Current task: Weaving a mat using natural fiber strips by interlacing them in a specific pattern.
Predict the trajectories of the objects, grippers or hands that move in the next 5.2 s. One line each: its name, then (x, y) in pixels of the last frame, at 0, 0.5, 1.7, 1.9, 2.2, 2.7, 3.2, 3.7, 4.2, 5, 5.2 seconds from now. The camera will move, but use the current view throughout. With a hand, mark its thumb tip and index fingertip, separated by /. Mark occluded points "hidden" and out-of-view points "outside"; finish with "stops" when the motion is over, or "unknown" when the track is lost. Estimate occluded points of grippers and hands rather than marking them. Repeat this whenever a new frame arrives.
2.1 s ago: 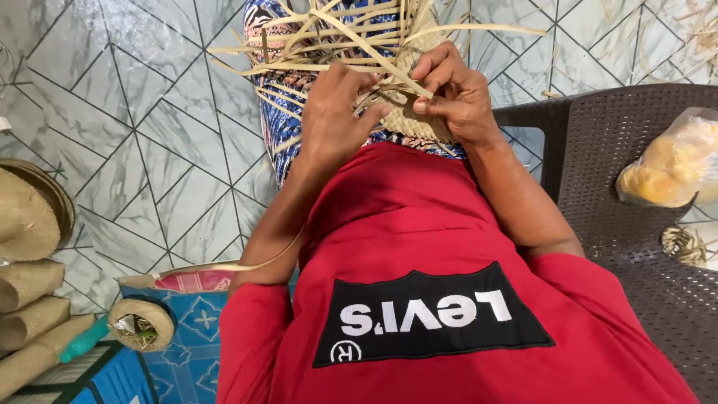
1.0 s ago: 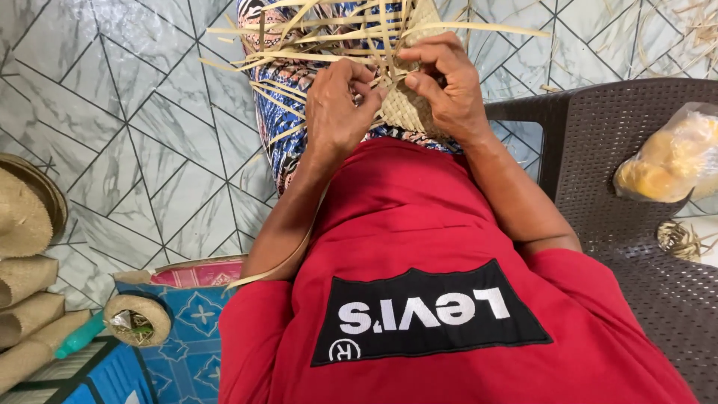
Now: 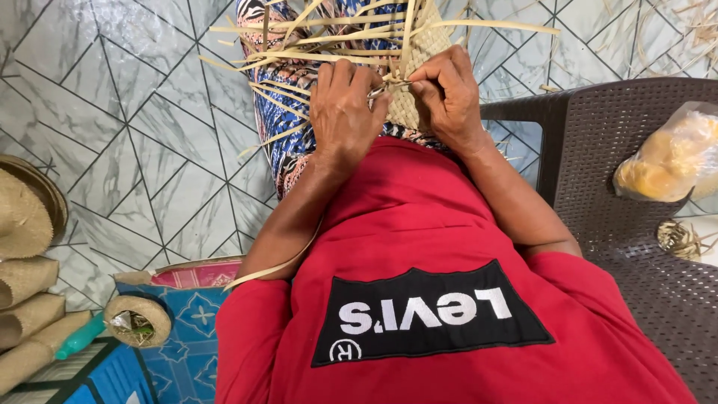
left hand: (383, 92)/(372, 85) (379, 86)/(381, 86) (385, 84)/(385, 88) (388, 85)/(386, 84) (393, 82)/(387, 85) (390, 82)/(388, 89) (390, 80)/(391, 81) (388, 83)/(391, 89) (399, 90)/(396, 91) stops
right hand: (415, 82)/(414, 79) (421, 86)/(409, 86) (409, 78)/(409, 71) (414, 78)/(413, 72) (419, 75)/(402, 68) (407, 80)/(416, 79) (404, 101)/(401, 109) (412, 75)/(409, 72) (408, 84)/(402, 79) (421, 88)/(421, 82) (415, 81)/(418, 81)

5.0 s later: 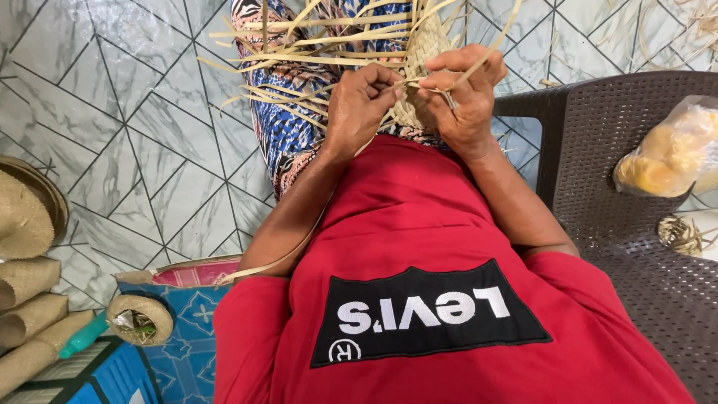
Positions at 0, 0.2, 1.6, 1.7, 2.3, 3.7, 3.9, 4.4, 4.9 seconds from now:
left hand: (404, 86)/(403, 87) (402, 88)/(402, 90) (394, 102)/(400, 81) (394, 95)/(399, 82) (403, 90)/(399, 86) (397, 97)/(393, 79) (398, 96)/(401, 79) (381, 90)/(400, 86) (381, 88)/(377, 91)
right hand: (422, 87)/(423, 81) (417, 79)/(419, 80) (428, 93)/(426, 84) (427, 97)/(428, 73) (425, 74)/(430, 63) (425, 86)/(429, 61) (415, 77)/(421, 71) (420, 77)/(417, 82) (416, 74)/(411, 74)

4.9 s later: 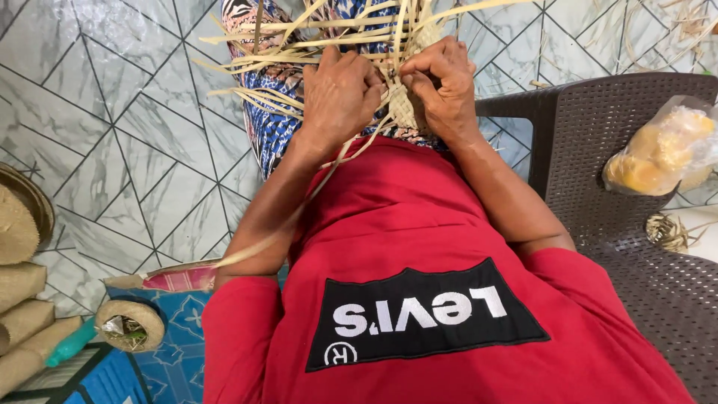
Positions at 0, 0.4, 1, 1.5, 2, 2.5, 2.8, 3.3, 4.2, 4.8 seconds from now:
partly woven straw mat with loose strips: (408, 67) (411, 66) (423, 64) (420, 63) stops
left hand: (373, 88)/(369, 91) (378, 58)/(381, 59) (423, 73)/(413, 59) (403, 104)/(411, 96) (394, 97)/(397, 97) (396, 100)/(386, 92) (395, 101)/(392, 97) (394, 77)/(374, 66) (385, 71)/(368, 61) (389, 76)/(366, 47)
right hand: (408, 73)/(403, 74) (402, 70)/(398, 61) (415, 64)/(409, 62) (419, 64)/(415, 69) (407, 66)/(406, 66) (413, 72)/(410, 71) (410, 69)/(408, 72) (407, 68)/(400, 67) (407, 68)/(401, 60) (411, 61)/(401, 65)

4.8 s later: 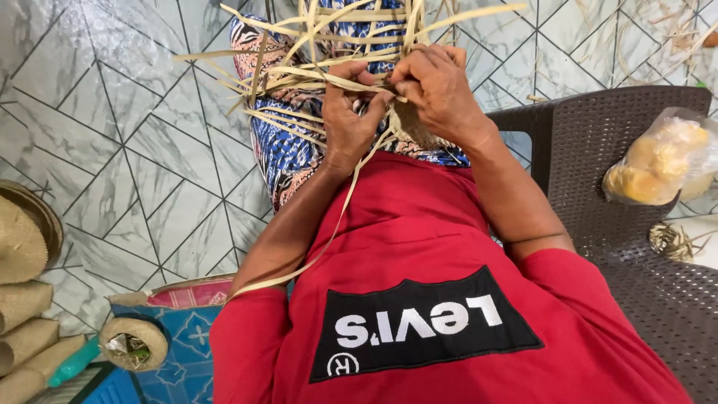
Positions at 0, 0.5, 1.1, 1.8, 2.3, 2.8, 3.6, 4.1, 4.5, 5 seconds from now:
partly woven straw mat with loose strips: (413, 81) (416, 84) (415, 76) (421, 87) (420, 91) (415, 87) (417, 83) (398, 96) (397, 95) (402, 87)
left hand: (387, 93)/(365, 66) (384, 87)/(367, 70) (373, 81)/(367, 75) (375, 88)/(388, 82) (374, 90)/(377, 80) (380, 107)/(375, 102) (393, 92)/(382, 100) (361, 93)/(357, 97) (376, 89)/(367, 93) (384, 91)/(378, 89)
right hand: (408, 78)/(399, 82) (403, 79)/(406, 86) (412, 87)/(410, 85) (587, 55)/(577, 52) (500, 87)/(490, 94) (415, 87)/(413, 84) (403, 112)/(404, 108) (370, 83)/(371, 75) (375, 87)/(376, 81) (381, 80)/(373, 76)

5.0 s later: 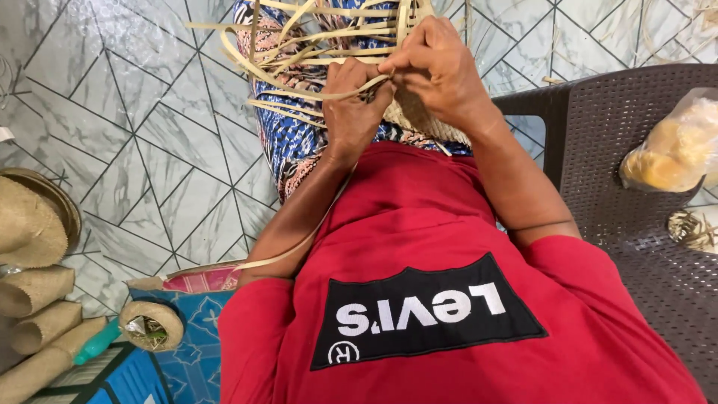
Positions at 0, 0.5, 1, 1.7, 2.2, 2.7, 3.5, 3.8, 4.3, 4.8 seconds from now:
left hand: (392, 80)/(385, 79) (386, 72)/(385, 79) (383, 64)/(375, 85) (381, 68)/(383, 76) (386, 84)/(382, 73) (381, 82)/(378, 81) (365, 118)/(339, 102) (414, 370)/(508, 356) (377, 95)/(369, 78) (376, 87)/(370, 80)
right hand: (388, 69)/(380, 65) (398, 71)/(396, 74) (406, 69)/(412, 63) (409, 69)/(399, 66) (396, 70)/(398, 69) (396, 74)/(396, 61) (412, 65)/(420, 36) (405, 56)/(418, 29) (403, 87)/(418, 60) (397, 103)/(383, 93)

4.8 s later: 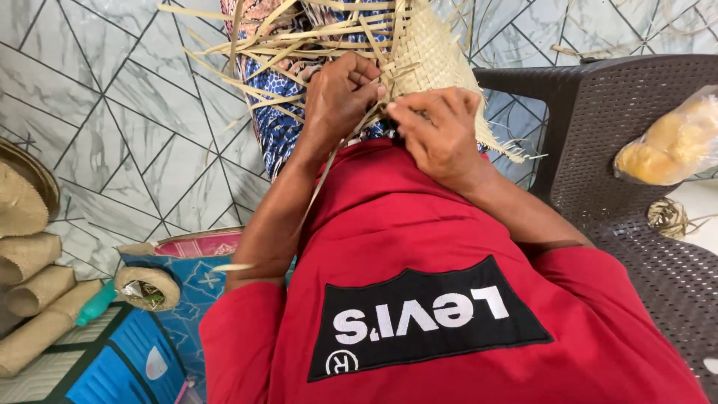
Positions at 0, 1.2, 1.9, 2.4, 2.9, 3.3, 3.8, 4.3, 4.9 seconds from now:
partly woven straw mat with loose strips: (420, 70) (413, 67) (415, 12) (496, 52) (543, 72) (547, 77) (555, 77) (552, 74) (555, 65)
left hand: (382, 86)/(376, 80) (378, 91)/(372, 96) (371, 32)/(365, 37) (447, 41)/(441, 50) (494, 46)/(487, 53) (489, 66)/(494, 57) (510, 57)/(513, 51) (512, 60)/(520, 51) (515, 63)/(508, 53)
right hand: (406, 115)/(392, 107) (390, 121)/(380, 88) (356, 87)/(366, 31) (405, 99)/(413, 62) (460, 108)/(455, 85) (472, 119)/(491, 87) (477, 101)/(491, 73) (471, 101)/(487, 67) (490, 118)/(494, 108)

